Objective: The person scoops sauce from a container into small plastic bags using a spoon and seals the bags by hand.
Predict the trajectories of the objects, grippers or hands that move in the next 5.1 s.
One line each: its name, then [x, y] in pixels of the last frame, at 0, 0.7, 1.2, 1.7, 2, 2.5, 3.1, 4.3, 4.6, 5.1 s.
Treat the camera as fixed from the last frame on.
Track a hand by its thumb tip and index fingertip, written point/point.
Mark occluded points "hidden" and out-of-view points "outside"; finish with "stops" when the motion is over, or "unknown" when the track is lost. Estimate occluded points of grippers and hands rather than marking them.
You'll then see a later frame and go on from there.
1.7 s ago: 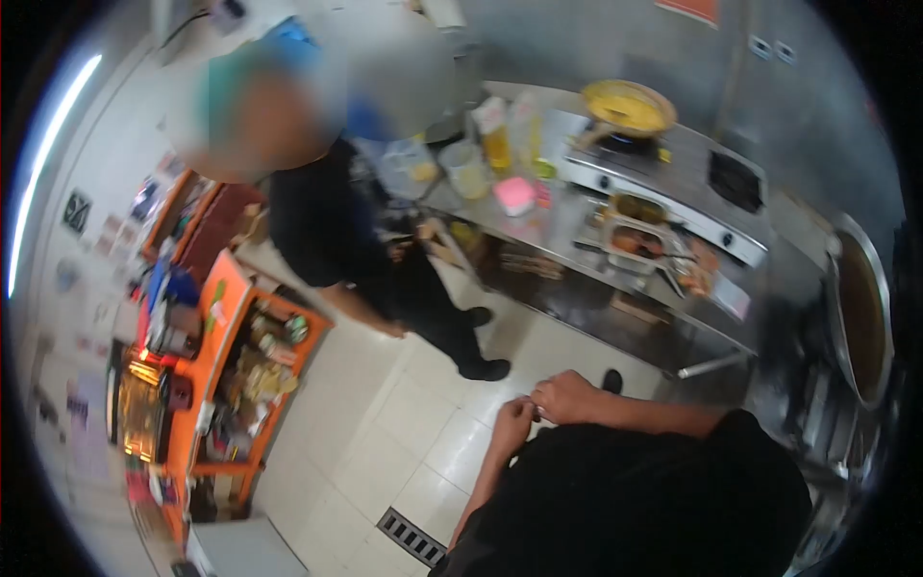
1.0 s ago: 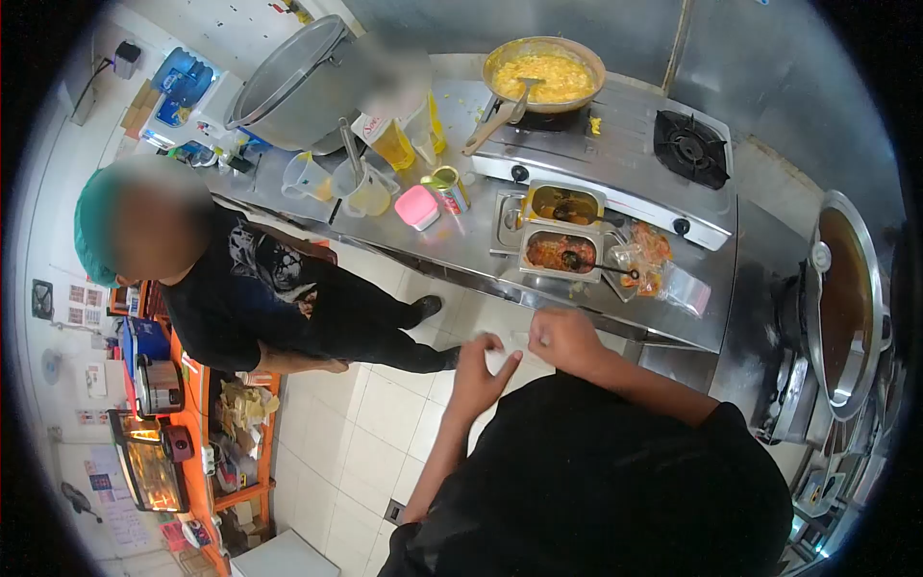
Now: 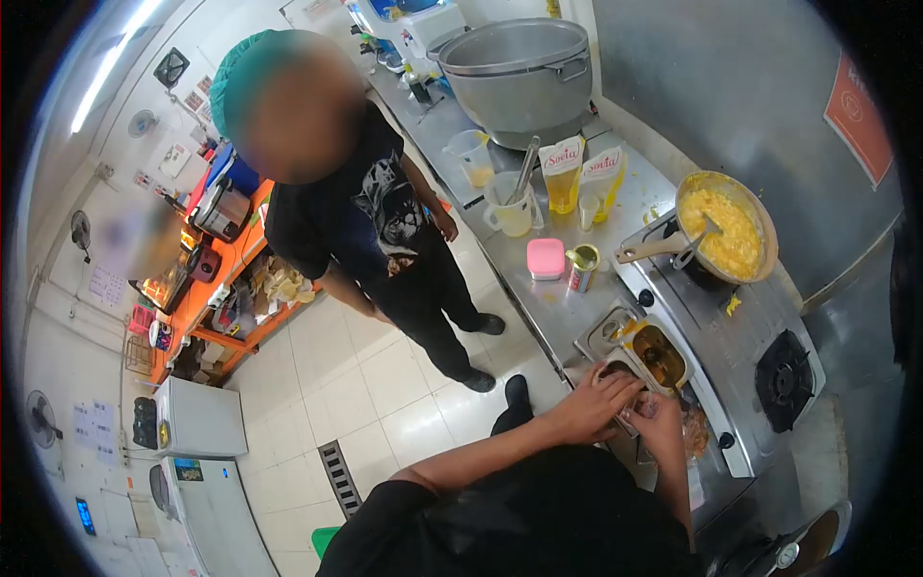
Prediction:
small clear plastic bag: [632, 408] [568, 395] [568, 396] [562, 395] [561, 392] [554, 391] [566, 391] [568, 385] stops
black long-handled spoon: hidden [644, 427] [649, 407] [637, 393] [627, 398] [633, 396] [637, 403] [626, 397] [633, 396] [636, 400]
left hand: [620, 418]/[641, 382] [563, 375]/[584, 374] [571, 393]/[580, 380] [566, 396]/[573, 380] [566, 396]/[573, 380] [557, 394]/[566, 377] [573, 393]/[577, 375] [578, 393]/[578, 372] [574, 403]/[575, 375] [576, 397]/[577, 367]
right hand: [626, 410]/[632, 396] [646, 450]/[664, 432] [654, 408]/[655, 403] [656, 397]/[651, 396] [633, 398]/[629, 396] [648, 393]/[639, 392] [637, 417]/[637, 412] [633, 399]/[631, 396] [646, 393]/[636, 395] [655, 400]/[646, 398]

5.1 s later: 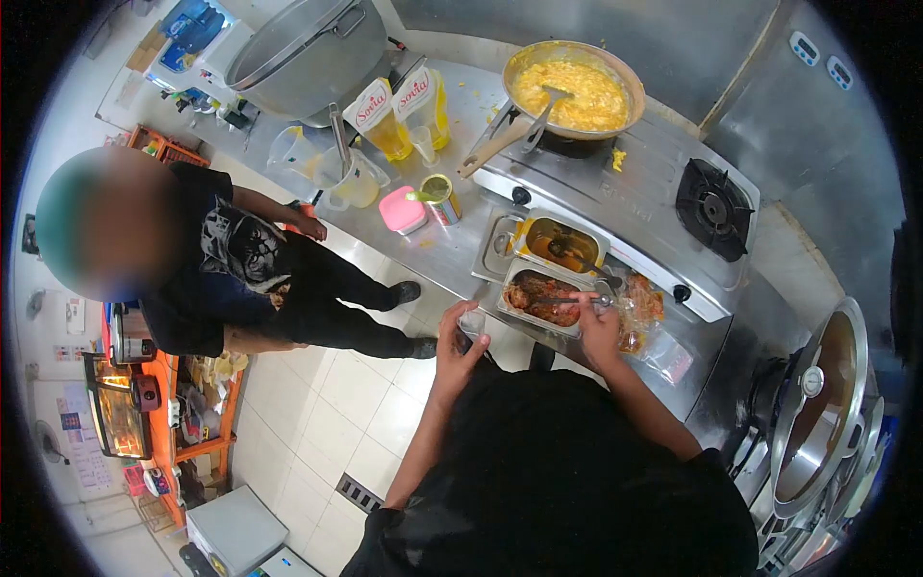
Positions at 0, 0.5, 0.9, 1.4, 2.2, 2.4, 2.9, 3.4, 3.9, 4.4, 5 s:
small clear plastic bag: [472, 325] [501, 302] [534, 298] [530, 307] [514, 308] [507, 326] [455, 394] [371, 495] [349, 527] [353, 530] [357, 531]
black long-handled spoon: [561, 300] [595, 293] [611, 298] [576, 341] [576, 326] stops
left hand: [488, 334]/[473, 304] [520, 313]/[500, 281] [549, 312]/[536, 273] [547, 317]/[535, 275] [526, 315]/[508, 283] [516, 334]/[495, 301] [456, 426]/[434, 390] [350, 514]/[351, 506] [330, 543]/[329, 537] [330, 544]/[330, 539] [348, 531]/[345, 532]
right hand: [579, 292]/[569, 295] [638, 296]/[623, 292] [658, 300]/[642, 296] [587, 365]/[581, 355] [606, 315]/[611, 285] [579, 359]/[580, 346] [459, 422]/[453, 417] [364, 510]/[364, 506] [340, 538]/[340, 538] [347, 543]/[347, 541] [351, 540]/[351, 537]

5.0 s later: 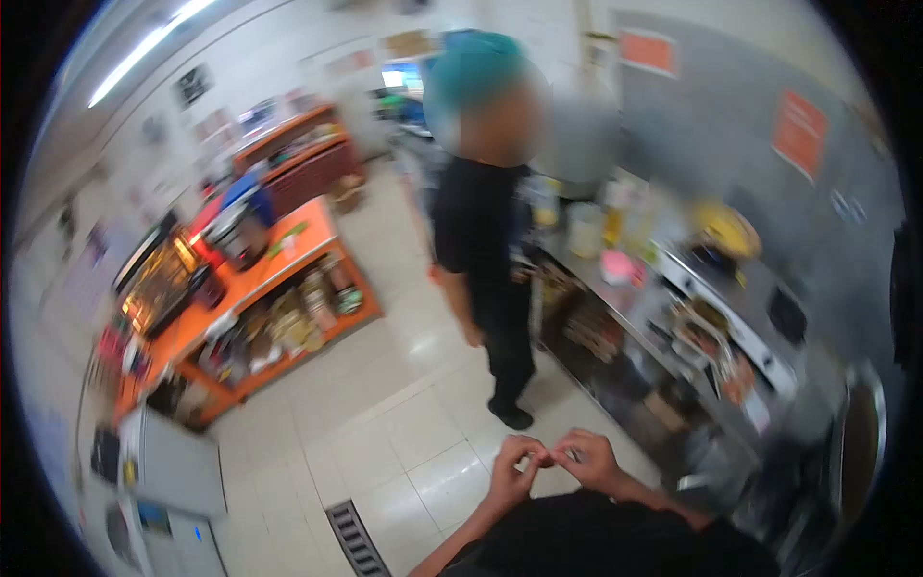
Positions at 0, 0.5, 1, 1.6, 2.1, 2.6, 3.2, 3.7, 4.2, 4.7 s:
small clear plastic bag: [548, 457] [633, 442] [752, 366] hidden hidden hidden hidden hidden hidden hidden
small clear plastic bag: hidden hidden hidden [712, 345] [704, 370] [687, 379] [696, 374] [690, 374] [685, 399] [674, 422]
left hand: [543, 451]/[543, 449] [622, 438]/[626, 432] [638, 422]/[625, 411] [711, 352]/[706, 351] [699, 370]/[697, 369] [693, 371]/[679, 372] [639, 397]/[626, 394] [593, 470]/[581, 477] [679, 402]/[672, 408] [670, 418]/[669, 418]
right hand: [555, 453]/[557, 448] [646, 438]/[645, 433] [752, 396]/[751, 394] [720, 336]/[699, 334] [721, 348]/[695, 354] [704, 420]/[697, 419] [697, 379]/[700, 376] [692, 379]/[696, 378] [685, 396]/[689, 387] [671, 423]/[682, 421]

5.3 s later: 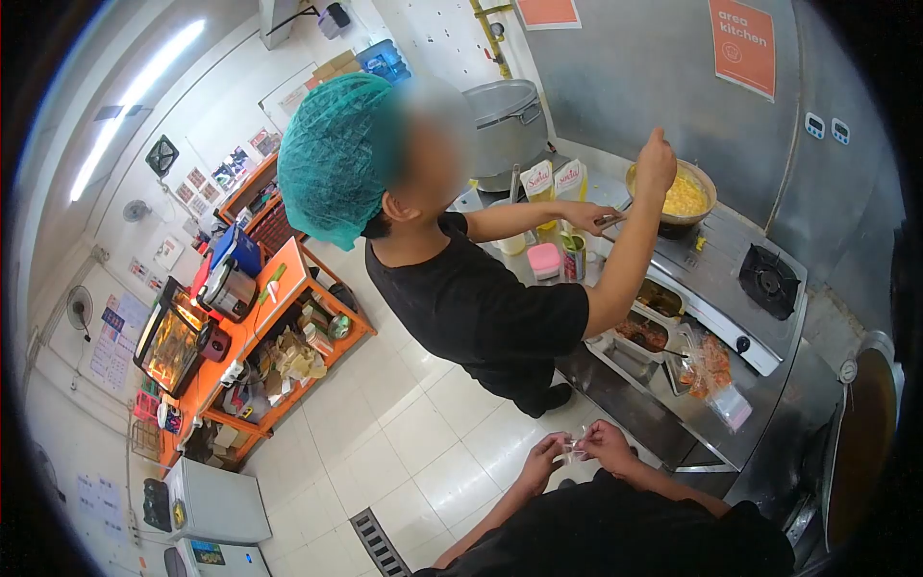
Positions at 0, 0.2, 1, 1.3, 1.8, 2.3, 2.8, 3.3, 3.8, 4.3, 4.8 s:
small clear plastic bag: [574, 447] [579, 436] [571, 447] [570, 450] [572, 454] [573, 449] [572, 452] [564, 451] [569, 449] [580, 450] [609, 428]
left hand: [561, 436]/[566, 434] [566, 437]/[567, 434] [554, 438]/[560, 437] [563, 443]/[567, 443] [567, 447]/[568, 450] [568, 447]/[569, 444] [566, 451]/[570, 449] [557, 450]/[565, 447] [567, 445]/[567, 444] [580, 450]/[579, 460] [608, 428]/[603, 438]
right hand: [580, 438]/[585, 433] [584, 433]/[591, 423] [575, 445]/[581, 434] [568, 458]/[570, 445] [572, 459]/[570, 449] [576, 446]/[575, 445] [566, 453]/[572, 450] [562, 455]/[567, 451] [568, 451]/[578, 447] [581, 459]/[586, 454] [609, 437]/[617, 434]

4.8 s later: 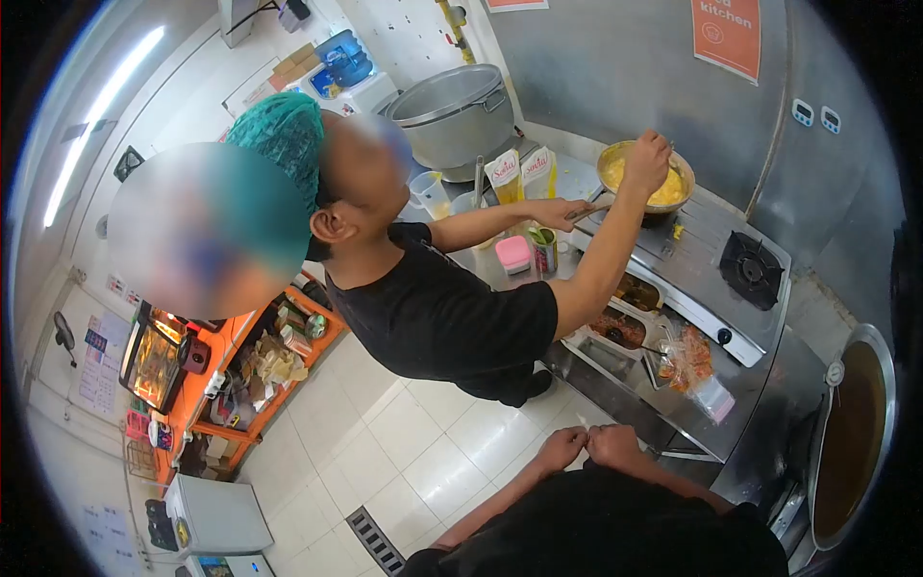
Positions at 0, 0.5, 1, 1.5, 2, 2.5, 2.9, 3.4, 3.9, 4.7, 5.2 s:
small clear plastic bag: [587, 430] [605, 403] [614, 382] [627, 380] [599, 381] hidden hidden hidden [581, 346] [569, 389] [568, 384]
black long-handled spoon: [639, 345] [639, 345] [639, 345] [639, 345] [639, 345] [635, 335] [623, 336] [617, 342] [628, 338] [621, 344] [632, 338]
left hand: [585, 431]/[582, 439] [600, 404]/[597, 416] [608, 382]/[601, 367] [613, 370]/[612, 368] [610, 380]/[603, 371] [580, 288]/[585, 284] [565, 351]/[568, 343] [569, 343]/[576, 342] [575, 340]/[580, 343] [577, 379]/[570, 369] [578, 371]/[572, 365]
right hand: [587, 439]/[596, 436] [603, 410]/[610, 404] [630, 380]/[633, 376] [642, 384]/[645, 375] [650, 395]/[654, 390] [638, 334]/[638, 328] [624, 333]/[622, 330] [619, 332]/[617, 333] [651, 323]/[642, 329] [633, 334]/[626, 339] [654, 326]/[643, 330]

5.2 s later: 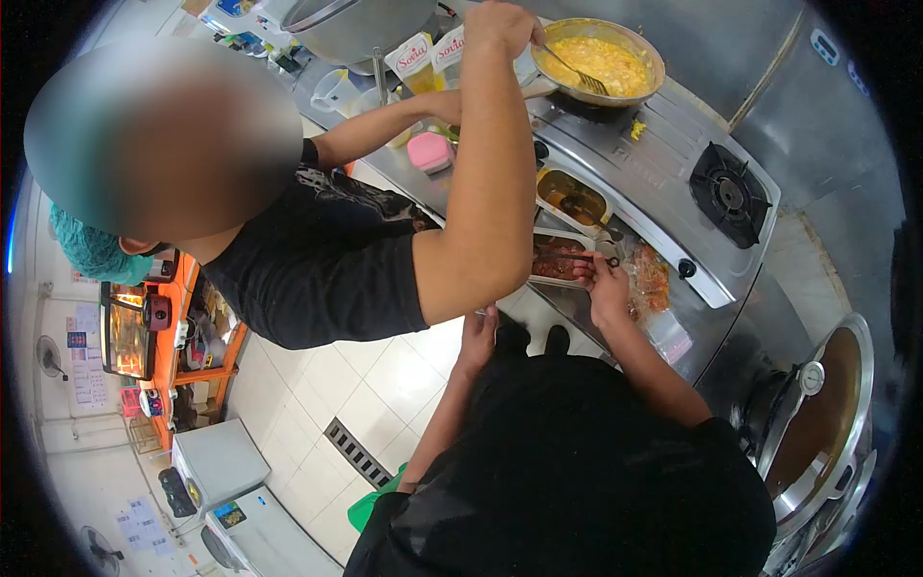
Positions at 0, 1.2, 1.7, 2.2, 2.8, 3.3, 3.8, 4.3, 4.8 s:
small clear plastic bag: [483, 316] [502, 286] [515, 276] [528, 266] [530, 261] [572, 286] [595, 305] [604, 328] [646, 319]
black long-handled spoon: [568, 258] [579, 255] [605, 248] [572, 283] [586, 268] stops
left hand: [493, 302]/[489, 291] [515, 289]/[484, 264] [546, 268]/[522, 237] [551, 268]/[532, 236] [545, 267]/[529, 235] [580, 299]/[571, 261] [579, 299]/[580, 291] [603, 326]/[602, 318] [590, 315]/[592, 308]
right hand: [594, 249]/[581, 252] [612, 249]/[598, 250] [648, 247]/[635, 246] [599, 291]/[592, 280] [608, 267]/[618, 239] [589, 301]/[594, 288] [615, 311]/[617, 304] [623, 329]/[626, 324] [653, 335]/[653, 331]

